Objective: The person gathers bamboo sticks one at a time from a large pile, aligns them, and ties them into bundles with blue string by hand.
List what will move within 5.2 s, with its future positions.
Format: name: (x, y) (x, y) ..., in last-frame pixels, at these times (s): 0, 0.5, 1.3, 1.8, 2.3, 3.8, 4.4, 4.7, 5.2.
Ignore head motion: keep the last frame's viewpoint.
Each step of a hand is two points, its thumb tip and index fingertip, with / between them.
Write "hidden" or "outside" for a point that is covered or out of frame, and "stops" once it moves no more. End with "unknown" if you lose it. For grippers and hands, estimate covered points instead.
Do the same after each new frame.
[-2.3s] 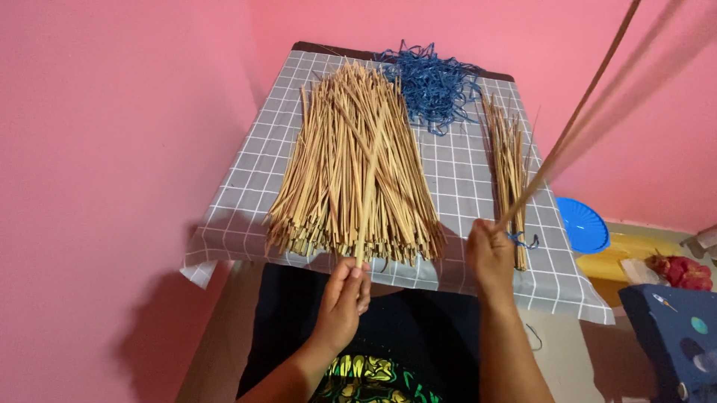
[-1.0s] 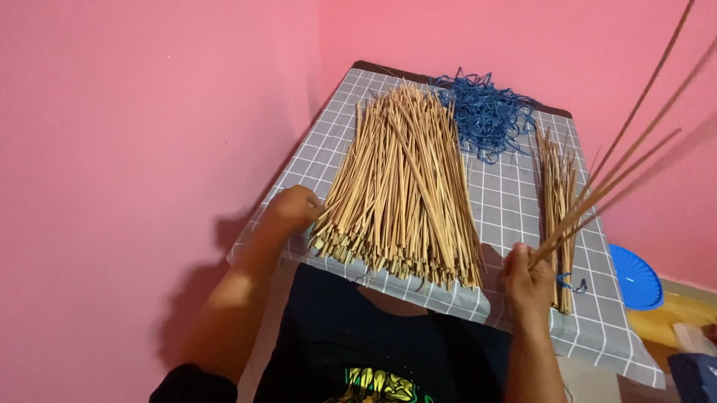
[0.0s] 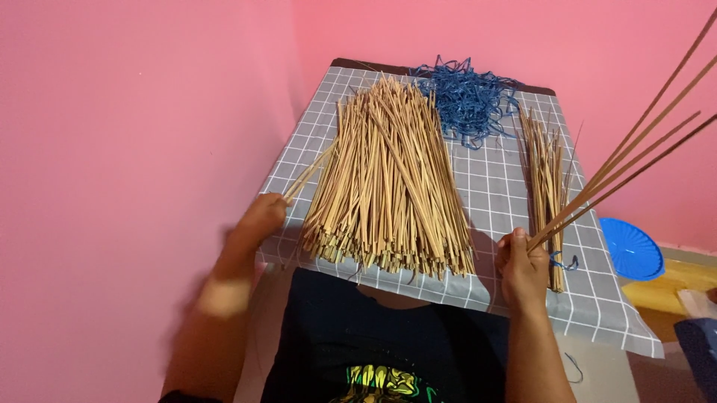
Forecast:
bundle of bamboo sticks: (611, 177) (612, 176) (618, 223) (586, 158) (596, 163) (627, 213) (620, 258) (620, 178) (508, 183)
left hand: (282, 201)/(290, 212) (232, 215)/(237, 225) (319, 245)/(319, 245) (290, 244)/(297, 259) (300, 229)/(297, 249) (268, 239)/(281, 243) (370, 277)/(384, 270) (362, 271)/(369, 255) (401, 295)/(408, 285)
right hand: (523, 228)/(499, 246) (521, 229)/(499, 247) (546, 219)/(520, 226) (499, 232)/(484, 242) (505, 226)/(487, 243) (503, 247)/(503, 239) (511, 226)/(485, 242) (520, 216)/(503, 232) (402, 311)/(402, 306)

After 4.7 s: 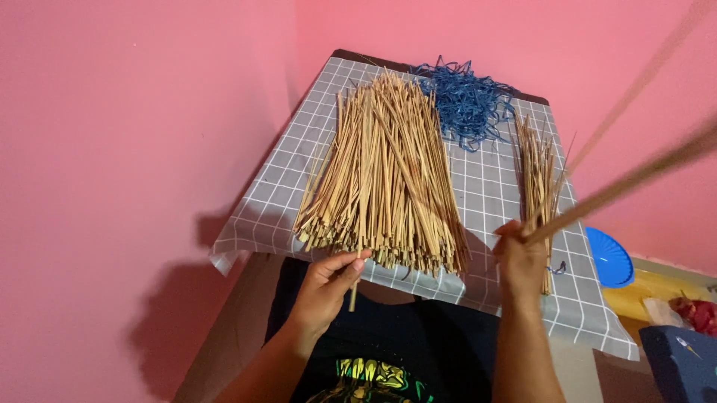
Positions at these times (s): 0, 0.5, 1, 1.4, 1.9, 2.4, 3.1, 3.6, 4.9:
bundle of bamboo sticks: (616, 188) (512, 186) (606, 217) (590, 182) (609, 188) (613, 195) (631, 217) (627, 262) (481, 163)
left hand: (362, 265)/(368, 250) (403, 290)/(410, 281) (285, 198)/(285, 208) (310, 199)/(295, 195) (295, 199)/(289, 197) (290, 186)/(288, 192) (317, 213)/(327, 211) (418, 294)/(409, 253) (471, 265)/(460, 270)
right hand: (518, 219)/(501, 234) (401, 306)/(399, 301) (523, 224)/(520, 218) (496, 229)/(489, 239) (497, 235)/(491, 243) (499, 234)/(493, 243) (487, 241)/(481, 231) (546, 232)/(514, 247) (404, 286)/(398, 267)

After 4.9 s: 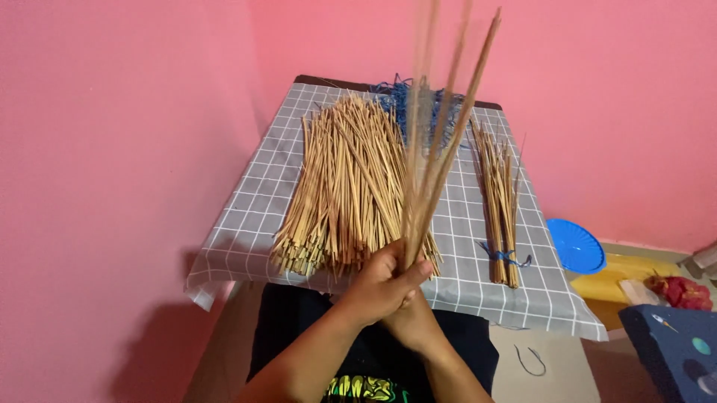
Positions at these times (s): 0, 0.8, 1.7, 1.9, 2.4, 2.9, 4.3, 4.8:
bundle of bamboo sticks: (431, 168) (273, 208) (293, 226) (268, 230) (227, 245) (282, 172) (333, 195) (334, 183)
left hand: (429, 264)/(422, 270) (354, 228)/(353, 256) (365, 237)/(361, 274) (359, 244)/(358, 283) (389, 284)/(352, 310) (332, 310)/(307, 305) (341, 198)/(328, 208) (345, 187)/(336, 195)
right hand: (376, 293)/(369, 276) (385, 300)/(385, 282) (454, 309)/(449, 257) (414, 293)/(426, 256) (372, 321)/(364, 323) (396, 302)/(393, 318) (460, 86)/(456, 85) (467, 88)/(463, 90)

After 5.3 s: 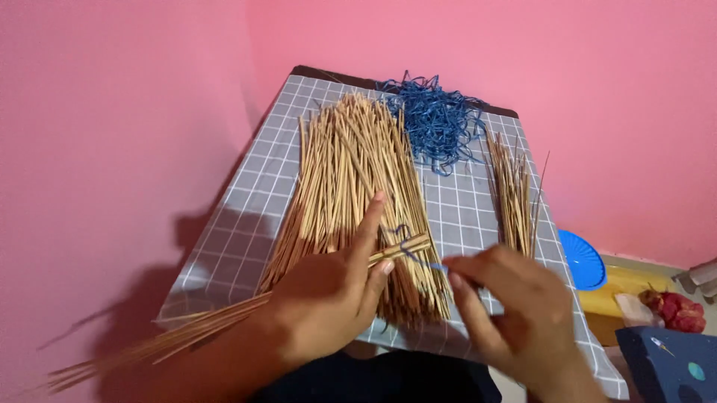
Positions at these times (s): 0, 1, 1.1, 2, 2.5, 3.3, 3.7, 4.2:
bundle of bamboo sticks: (247, 310) outside outside outside outside outside outside outside
piece of blue string: (408, 249) outside outside outside outside outside outside outside
left hand: (390, 271)/(382, 192) outside outside outside outside outside/(402, 388) outside outside/(379, 393)
right hand: (456, 276)/(445, 266) (433, 401)/outside (435, 381)/(420, 379) outside outside outside outside outside

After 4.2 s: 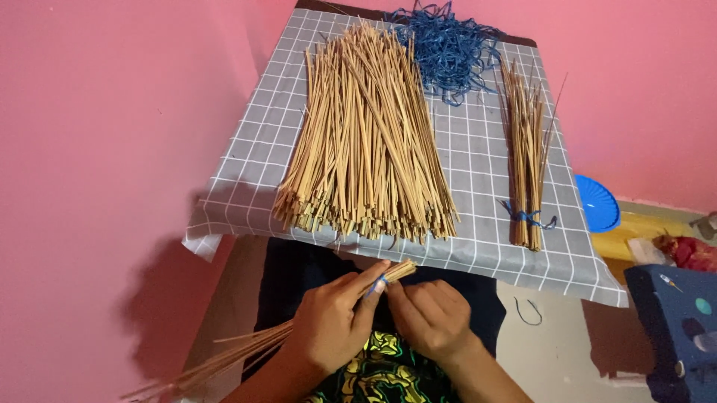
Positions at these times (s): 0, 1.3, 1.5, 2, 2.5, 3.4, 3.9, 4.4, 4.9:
bundle of bamboo sticks: (280, 336) (457, 202) (446, 208) (451, 205) (449, 210) (448, 207) (449, 210) (448, 209) (456, 211)
piece of blue string: (383, 280) (474, 297) (461, 281) (444, 284) (445, 284) (438, 283) (444, 295) stops
left hand: (379, 289)/(388, 260) (457, 294)/(470, 273) (456, 287)/(466, 277) (444, 281)/(444, 279) (445, 288)/(447, 283) (435, 285)/(436, 281) (439, 295)/(437, 292) (436, 292)/(436, 290) (436, 290)/(442, 288)
right hand: (388, 293)/(387, 281) (466, 285)/(467, 284) (466, 288)/(460, 281) (457, 301)/(449, 284) (448, 287)/(449, 280) (443, 284)/(439, 282) (448, 295)/(444, 285) (445, 293)/(442, 287) (440, 294)/(446, 285)

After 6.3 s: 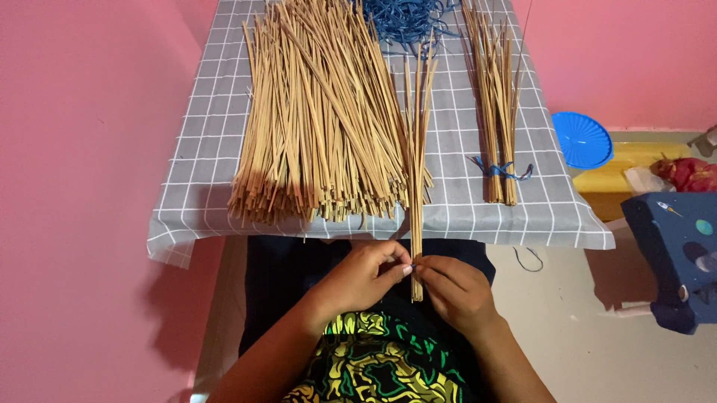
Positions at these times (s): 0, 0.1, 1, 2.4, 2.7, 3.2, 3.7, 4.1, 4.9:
bundle of bamboo sticks: (416, 181) (416, 182) (417, 186) (423, 189) (431, 219) (644, 161) (631, 57) (650, 26) (557, 96)
piece of blue string: (413, 266) (413, 266) (415, 272) (432, 274) (451, 311) (493, 280) hidden hidden hidden
left hand: (410, 269)/(409, 270) (410, 269)/(409, 270) (406, 270)/(406, 275) (426, 267)/(420, 289) (433, 281)/(410, 303) (413, 287)/(398, 300) (359, 260)/(350, 273) stops
right hand: (421, 277)/(420, 270) (420, 276)/(420, 270) (431, 285)/(423, 281) (448, 274)/(445, 268) (451, 322)/(456, 274) (479, 289)/(483, 275) (457, 196)/(465, 183) (543, 169)/(578, 127) (544, 174)/(550, 158)

